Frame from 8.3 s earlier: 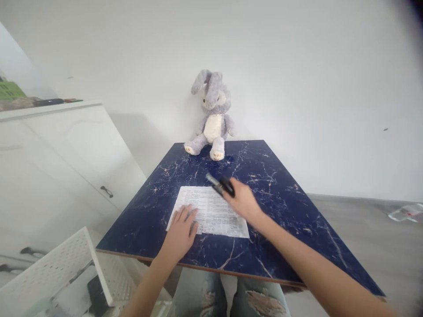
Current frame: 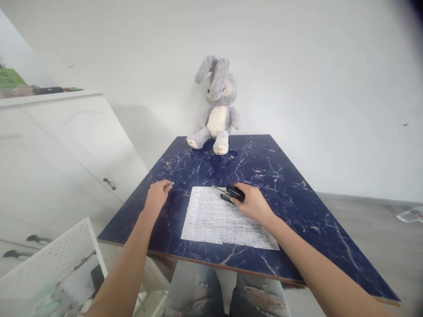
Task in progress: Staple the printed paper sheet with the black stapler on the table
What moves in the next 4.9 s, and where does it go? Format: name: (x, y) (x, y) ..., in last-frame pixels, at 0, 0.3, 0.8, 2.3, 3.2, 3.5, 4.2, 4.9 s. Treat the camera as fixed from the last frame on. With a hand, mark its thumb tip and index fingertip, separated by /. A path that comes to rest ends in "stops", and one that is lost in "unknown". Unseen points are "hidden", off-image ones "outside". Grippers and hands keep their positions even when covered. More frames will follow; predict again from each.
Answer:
black stapler with orange button: (232, 194) (231, 196) (230, 189) (233, 191) (233, 191) (233, 191) (229, 197) (256, 174)
printed paper sheet: (226, 217) (226, 217) (226, 217) (226, 217) (226, 217) (226, 217) (226, 217) (218, 207)
silver strip of staples: (172, 183) (188, 169) (186, 175) stops
left hand: (171, 187)/(172, 184) (188, 172)/(189, 172) (215, 184)/(217, 180) (219, 191)/(220, 192) (219, 192)/(220, 192) (220, 192)/(220, 192) (224, 197)/(223, 190) (211, 188)/(215, 185)
right hand: (234, 197)/(235, 194) (232, 201)/(228, 191) (231, 193)/(228, 187) (234, 195)/(231, 187) (234, 194)/(230, 187) (234, 195)/(230, 188) (229, 200)/(226, 191) (254, 175)/(255, 172)

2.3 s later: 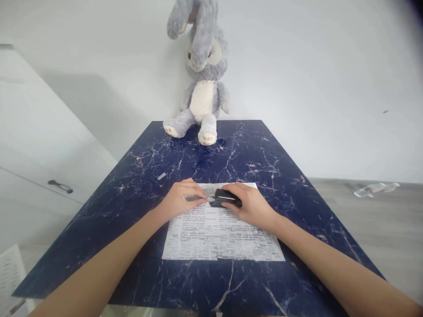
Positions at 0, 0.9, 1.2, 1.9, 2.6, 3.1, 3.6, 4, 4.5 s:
black stapler with orange button: (225, 198) (226, 198) (225, 198) (221, 209) (254, 174) (258, 189) (250, 198) (254, 197) (255, 201)
printed paper sheet: (221, 224) (221, 224) (221, 224) (221, 224) (205, 215) (203, 215) (197, 217) (192, 224) (188, 212)
left hand: (207, 201)/(209, 201) (207, 202)/(208, 202) (208, 202)/(209, 202) (214, 208)/(212, 199) (196, 194)/(201, 189) (206, 199)/(214, 189) (220, 221)/(227, 204) (218, 213)/(222, 197) (214, 206)/(221, 195)
right hand: (226, 203)/(222, 193) (226, 203)/(221, 193) (226, 203)/(221, 194) (221, 214)/(216, 202) (252, 176)/(253, 171) (251, 197)/(249, 191) (249, 204)/(252, 200) (249, 202)/(250, 200) (250, 209)/(251, 207)

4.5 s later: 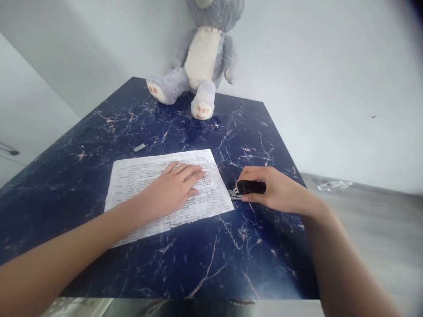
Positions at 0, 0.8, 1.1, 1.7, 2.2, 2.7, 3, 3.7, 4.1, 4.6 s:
black stapler with orange button: (249, 188) (248, 187) (249, 192) (206, 172) (206, 183) (205, 182) (216, 168) (213, 180) (209, 179) (209, 179)
printed paper sheet: (169, 194) (171, 208) stops
silver strip of staples: (139, 147) (139, 147) (139, 147) (139, 147) (139, 147) (139, 147) (139, 147) (139, 147) (139, 147) (149, 147)
left hand: (200, 190)/(211, 177) (205, 214)/(225, 210) (205, 219)/(225, 212) (172, 150)/(185, 151) (175, 151)/(188, 155) (174, 152)/(186, 155) (174, 147)/(188, 155) (191, 187)/(201, 180) (199, 206)/(206, 203) (139, 138)/(140, 130)
right hand: (242, 196)/(242, 194) (221, 182)/(225, 184) (242, 205)/(239, 193) (207, 184)/(213, 176) (226, 192)/(212, 181) (207, 197)/(200, 176) (229, 178)/(209, 164) (206, 192)/(209, 166) (212, 209)/(199, 205) (250, 156)/(251, 154)

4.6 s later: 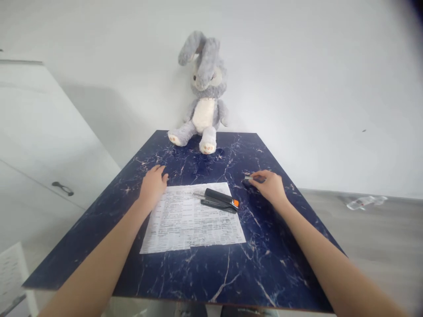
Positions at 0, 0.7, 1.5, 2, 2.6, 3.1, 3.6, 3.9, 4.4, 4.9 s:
black stapler with orange button: (220, 200) (218, 200) (220, 200) (221, 200) (219, 209) (221, 202) (240, 219) stops
silver strip of staples: (173, 179) (187, 178) (195, 196) (194, 197) hidden hidden hidden hidden hidden hidden
silver strip of staples: (248, 177) (245, 179) (245, 179) (245, 179) (245, 179) (245, 179) (243, 179) (242, 179) (164, 178) (160, 177)
left hand: (167, 173)/(167, 167) (189, 178)/(191, 178) (205, 200)/(206, 198) (203, 201)/(204, 198) (209, 217)/(208, 200) (207, 201)/(207, 196) (211, 210)/(215, 196) (215, 213)/(217, 204) (214, 216)/(218, 206) (213, 220)/(220, 209)
right hand: (250, 179)/(251, 178) (220, 205)/(214, 192) (223, 204)/(217, 194) (225, 204)/(218, 194) (221, 210)/(216, 199) (224, 204)/(219, 196) (241, 196)/(239, 193) (246, 182)/(242, 183) (167, 179)/(163, 177) (161, 178)/(158, 176)

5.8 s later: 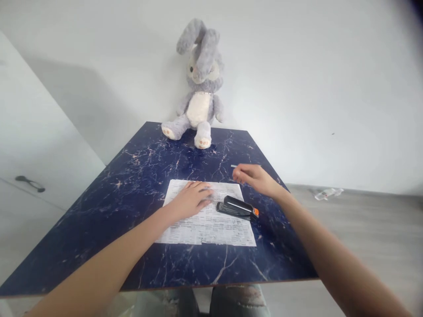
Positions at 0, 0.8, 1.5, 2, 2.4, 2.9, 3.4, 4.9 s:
black stapler with orange button: (237, 209) (264, 205) (241, 196) (225, 176) (145, 174) (185, 188) (210, 187) (229, 192)
printed paper sheet: (204, 213) (239, 212) (240, 214) (223, 195) (135, 197) (176, 210) (206, 210) (194, 201)
silver strip of staples: (234, 166) (154, 161) stops
left hand: (211, 202)/(217, 195) (213, 195)/(218, 189) (196, 173)/(201, 177) (155, 164)/(143, 172) outside/(32, 177) (99, 148)/(109, 168) (195, 182)/(199, 178) (217, 205)/(220, 192)
right hand: (236, 174)/(234, 177) (263, 200)/(254, 196) (241, 206)/(238, 185) (226, 184)/(221, 169) (145, 184)/(148, 169) (184, 199)/(187, 183) (215, 191)/(211, 186) (223, 182)/(231, 193)

